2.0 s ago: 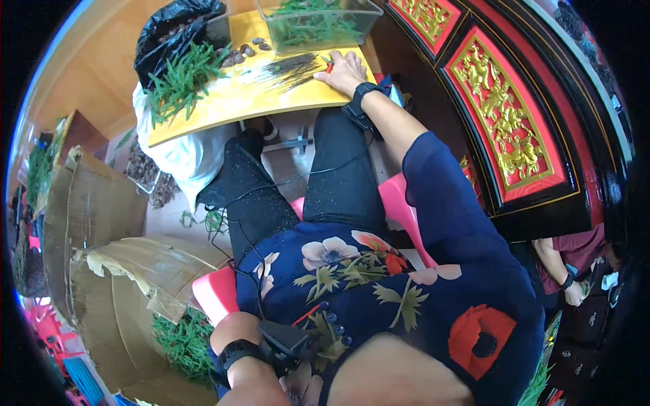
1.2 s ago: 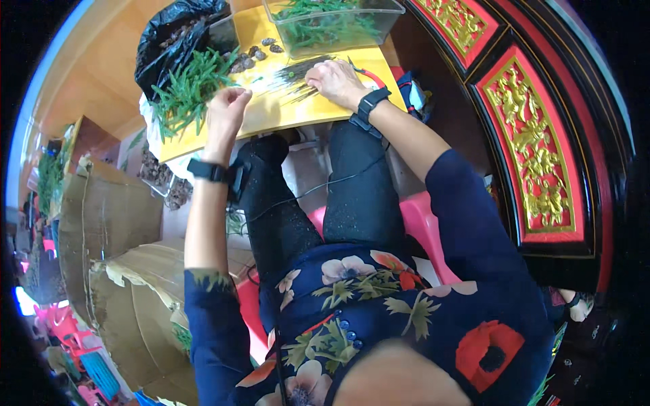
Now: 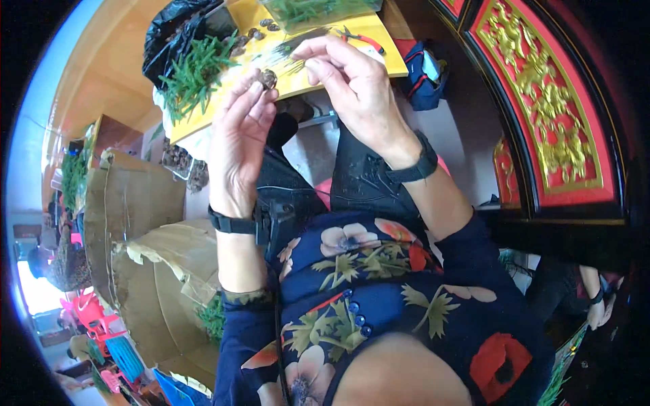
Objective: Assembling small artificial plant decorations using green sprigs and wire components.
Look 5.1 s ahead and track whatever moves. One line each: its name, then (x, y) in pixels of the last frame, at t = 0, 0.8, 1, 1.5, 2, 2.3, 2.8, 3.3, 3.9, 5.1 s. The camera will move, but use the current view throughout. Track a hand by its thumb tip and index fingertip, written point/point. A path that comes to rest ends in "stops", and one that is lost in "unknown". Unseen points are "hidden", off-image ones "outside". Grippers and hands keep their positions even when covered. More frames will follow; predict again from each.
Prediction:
small brown pine cone: (267, 78) (264, 112) (270, 114) (279, 111) (268, 119) (274, 120) (265, 121) (268, 121) (290, 145) hidden
thin dark wire: (292, 62) (283, 116) (286, 117) (294, 117) (283, 118) (288, 119) (280, 123) (284, 118) (296, 125) (295, 127)
left hand: (252, 91)/(257, 73) (259, 126)/(253, 105) (264, 128)/(258, 106) (278, 122)/(265, 95) (251, 124)/(251, 106) (256, 121)/(257, 105) (239, 124)/(249, 108) (239, 125)/(252, 109) (260, 134)/(278, 126) (288, 129)/(302, 134)
right hand: (315, 58)/(305, 48) (304, 118)/(304, 113) (305, 118)/(305, 113) (311, 116)/(307, 86) (306, 121)/(303, 102) (308, 121)/(309, 119) (303, 124)/(302, 123) (304, 116)/(304, 112) (322, 110)/(317, 107) (299, 121)/(295, 117)

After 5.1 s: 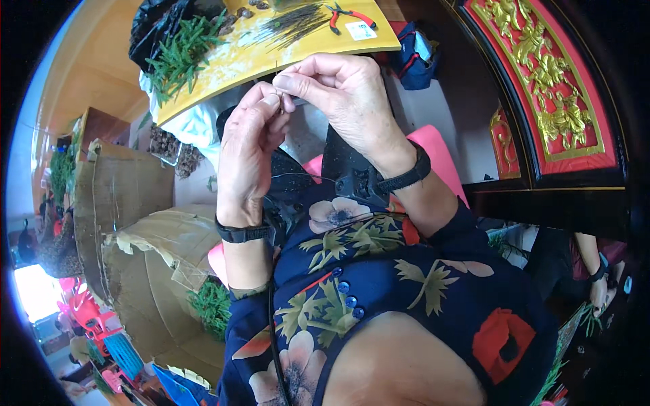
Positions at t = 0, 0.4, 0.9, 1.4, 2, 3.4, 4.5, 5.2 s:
small brown pine cone: hidden (267, 107) (269, 119) (277, 105) (275, 109) (291, 78) (297, 90) (285, 101)
green artificial sprig: hidden hidden hidden hidden hidden hidden (182, 13) (242, 78)
thin dark wire: (279, 92) (270, 94) (276, 102) (278, 101) (267, 99) (299, 52) (297, 72) (279, 83)
left hand: (272, 95)/(287, 100) (259, 98)/(273, 103) (262, 103)/(285, 112) (271, 100)/(286, 105) (266, 101)/(279, 106) (254, 66)/(238, 56) (170, 22)/(175, 24) (210, 97)/(224, 81)
right hand: (283, 86)/(279, 83) (284, 85)/(277, 81) (291, 91)/(282, 87) (287, 90)/(279, 82) (290, 92)/(278, 83) (305, 60)/(295, 64) (302, 73)/(297, 78) (290, 82)/(284, 78)

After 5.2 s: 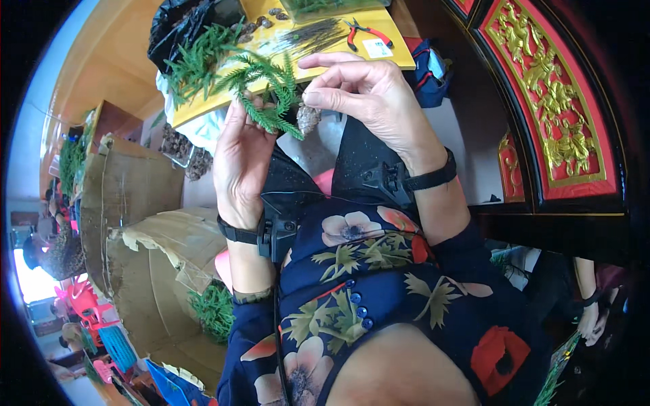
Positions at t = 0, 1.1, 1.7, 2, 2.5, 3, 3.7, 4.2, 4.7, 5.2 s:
small brown pine cone: (308, 118) (306, 109) (305, 132) (308, 128) (307, 127) (303, 109) (306, 113) (310, 134) (296, 161) (303, 152)
green artificial sprig: (264, 89) (272, 109) (284, 110) (291, 106) (295, 106) (286, 103) (289, 98) (322, 125) (319, 172) (321, 152)
thin dark wire: (303, 98) (296, 75) hidden hidden hidden hidden (284, 91) (301, 100) (311, 132) (309, 119)
left hand: (231, 105)/(245, 90) (264, 103)/(242, 78) (276, 104)/(247, 80) (278, 105)/(264, 87) (278, 103)/(279, 92) (259, 103)/(266, 92) (290, 107)/(283, 99) (296, 111)/(299, 103) (301, 126)/(312, 129) (301, 122)/(306, 127)
right hand: (314, 99)/(308, 94) (307, 92)/(306, 89) (303, 112)/(308, 110) (309, 105)/(315, 102) (306, 108)/(312, 100) (303, 114)/(308, 93) (305, 114)/(309, 99) (315, 94)/(313, 87) (321, 116)/(313, 110) (320, 118)/(319, 110)

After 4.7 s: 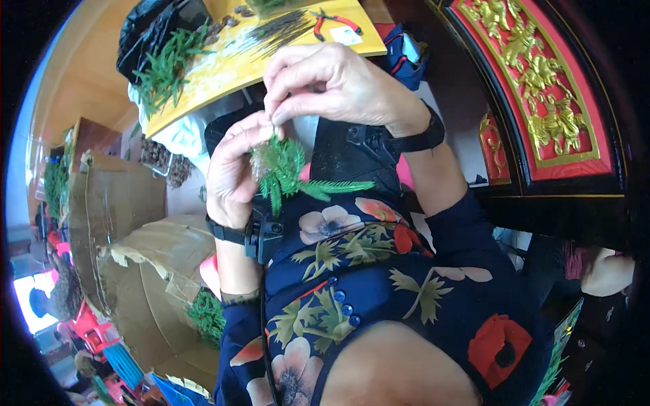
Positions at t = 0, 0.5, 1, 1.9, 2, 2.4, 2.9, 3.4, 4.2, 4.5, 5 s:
red-handled pliers: (328, 20) (328, 20) (328, 20) (324, 16) (333, 14) (293, 48) (260, 86) (258, 81) (271, 82) (268, 89) (269, 91)
small brown pine cone: (261, 161) (269, 151) (254, 170) (251, 124) (254, 121) (229, 139) (226, 155) (225, 145) (225, 132) (221, 137) hidden
green artificial sprig: (285, 171) (288, 149) (277, 175) (266, 113) (267, 107) (256, 127) (263, 155) (260, 147) (248, 126) (246, 130) (248, 131)
thin dark wire: (274, 129) (272, 115) (261, 108) (243, 97) (243, 92) (220, 109) hidden hidden (219, 100) stops
left hand: (264, 124)/(276, 125) (265, 119)/(271, 124) (264, 131)/(277, 131) (240, 103)/(246, 100) (239, 100)/(245, 97) (215, 113)/(231, 109) (219, 123)/(235, 130) (220, 116)/(236, 113) (215, 108)/(226, 100) (211, 112)/(225, 104) (223, 113)/(235, 104)
right hand: (281, 112)/(273, 107) (282, 114)/(281, 105) (286, 130)/(280, 124) (319, 28)/(333, 19) (329, 20)/(341, 16) (288, 58)/(279, 49) (279, 79)/(250, 65) (278, 81)/(254, 67) (286, 96)/(286, 89) (289, 95)/(278, 78) (284, 97)/(280, 85)

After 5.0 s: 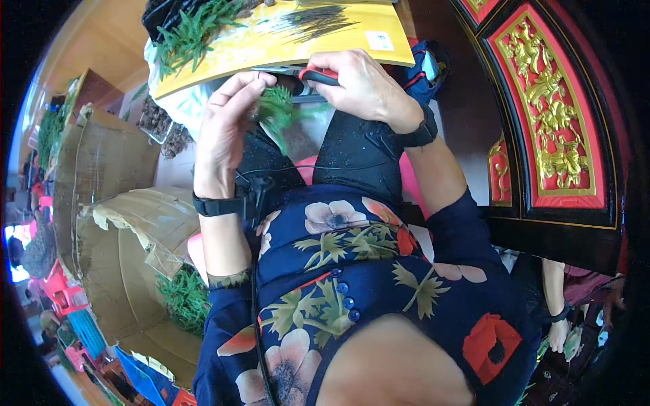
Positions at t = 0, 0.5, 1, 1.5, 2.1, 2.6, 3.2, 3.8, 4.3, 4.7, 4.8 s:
red-handled pliers: (303, 74) (297, 79) (291, 75) (260, 67) (268, 72) (291, 80) (303, 80) (312, 83) stops
small brown pine cone: hidden hidden hidden (235, 102) (237, 101) (241, 97) (249, 106) stops
green artificial sprig: (276, 108) (264, 95) (268, 86) (258, 99) (258, 95) (261, 93) (268, 98) (269, 102) stops
thin dark wire: (253, 69) (253, 69) hidden hidden (232, 75) hidden hidden hidden hidden hidden hidden
left hand: (255, 83)/(268, 78) (252, 78)/(255, 73) (254, 77)/(253, 73) (231, 83)/(242, 82) (228, 76)/(235, 77) (239, 75)/(247, 72) (250, 84)/(262, 75) (249, 87)/(258, 74) (251, 86)/(259, 75) (249, 86)/(260, 79) (252, 85)/(264, 81)
right hand: (316, 84)/(313, 72) (310, 92)/(318, 88) (307, 90)/(313, 88) (287, 55)/(283, 42) (291, 77)/(288, 71) (297, 89)/(291, 88) (308, 105)/(294, 104) (314, 105)/(299, 102) (308, 110)/(305, 104) (312, 108)/(311, 100) (314, 106)/(314, 98)

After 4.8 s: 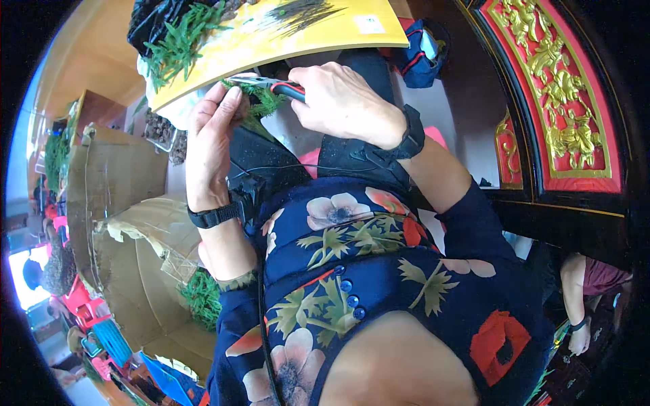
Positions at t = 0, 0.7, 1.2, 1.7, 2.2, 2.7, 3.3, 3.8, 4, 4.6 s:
red-handled pliers: (274, 86) (288, 57) outside outside outside stops
green artificial sprig: (260, 103) (253, 96) outside hidden hidden hidden hidden hidden hidden hidden
left hand: (237, 89)/(250, 83) (249, 94)/(245, 71) (236, 85)/(209, 66) (272, 78)/(260, 68) (278, 40)/(274, 41) (296, 38)/(294, 36) (277, 39)/(279, 30) (269, 42)/(269, 32) (270, 45)/(270, 41) (272, 40)/(269, 37)
right hand: (304, 100)/(305, 92) (315, 95)/(316, 89) outside (357, 19)/(380, 5) (347, 17)/(373, 1) (357, 12)/outside (363, 33)/(369, 23) (355, 38)/(360, 29) (348, 43)/(352, 35) (350, 46)/(352, 40)

